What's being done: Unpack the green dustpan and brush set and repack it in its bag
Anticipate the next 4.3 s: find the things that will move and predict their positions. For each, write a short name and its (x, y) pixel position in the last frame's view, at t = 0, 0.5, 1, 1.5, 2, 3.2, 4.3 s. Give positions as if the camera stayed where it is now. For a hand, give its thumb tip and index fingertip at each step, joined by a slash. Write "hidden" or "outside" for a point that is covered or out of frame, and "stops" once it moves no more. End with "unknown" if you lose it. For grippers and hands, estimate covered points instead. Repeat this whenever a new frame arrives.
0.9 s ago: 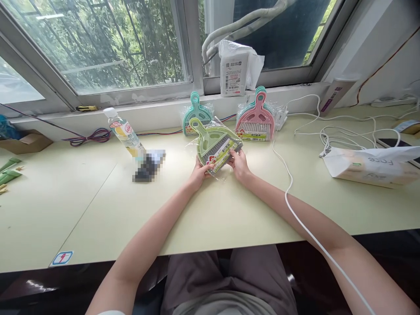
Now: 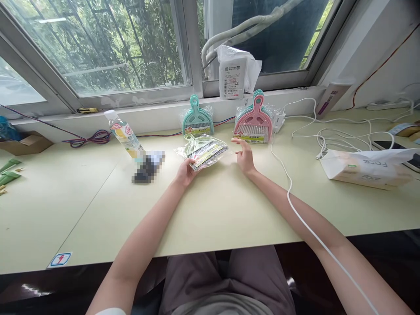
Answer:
left hand: (196, 162)/(197, 155) (194, 162)/(198, 157) (199, 163)/(202, 157) (204, 167)/(203, 157) (205, 163)/(200, 154) (202, 159)/(198, 158) (203, 160)/(196, 158)
right hand: (237, 150)/(231, 140) (223, 155)/(218, 153) (225, 151)/(222, 153) (224, 151)/(226, 153) (225, 155)/(224, 148) (224, 154)/(228, 145) (223, 155)/(226, 144)

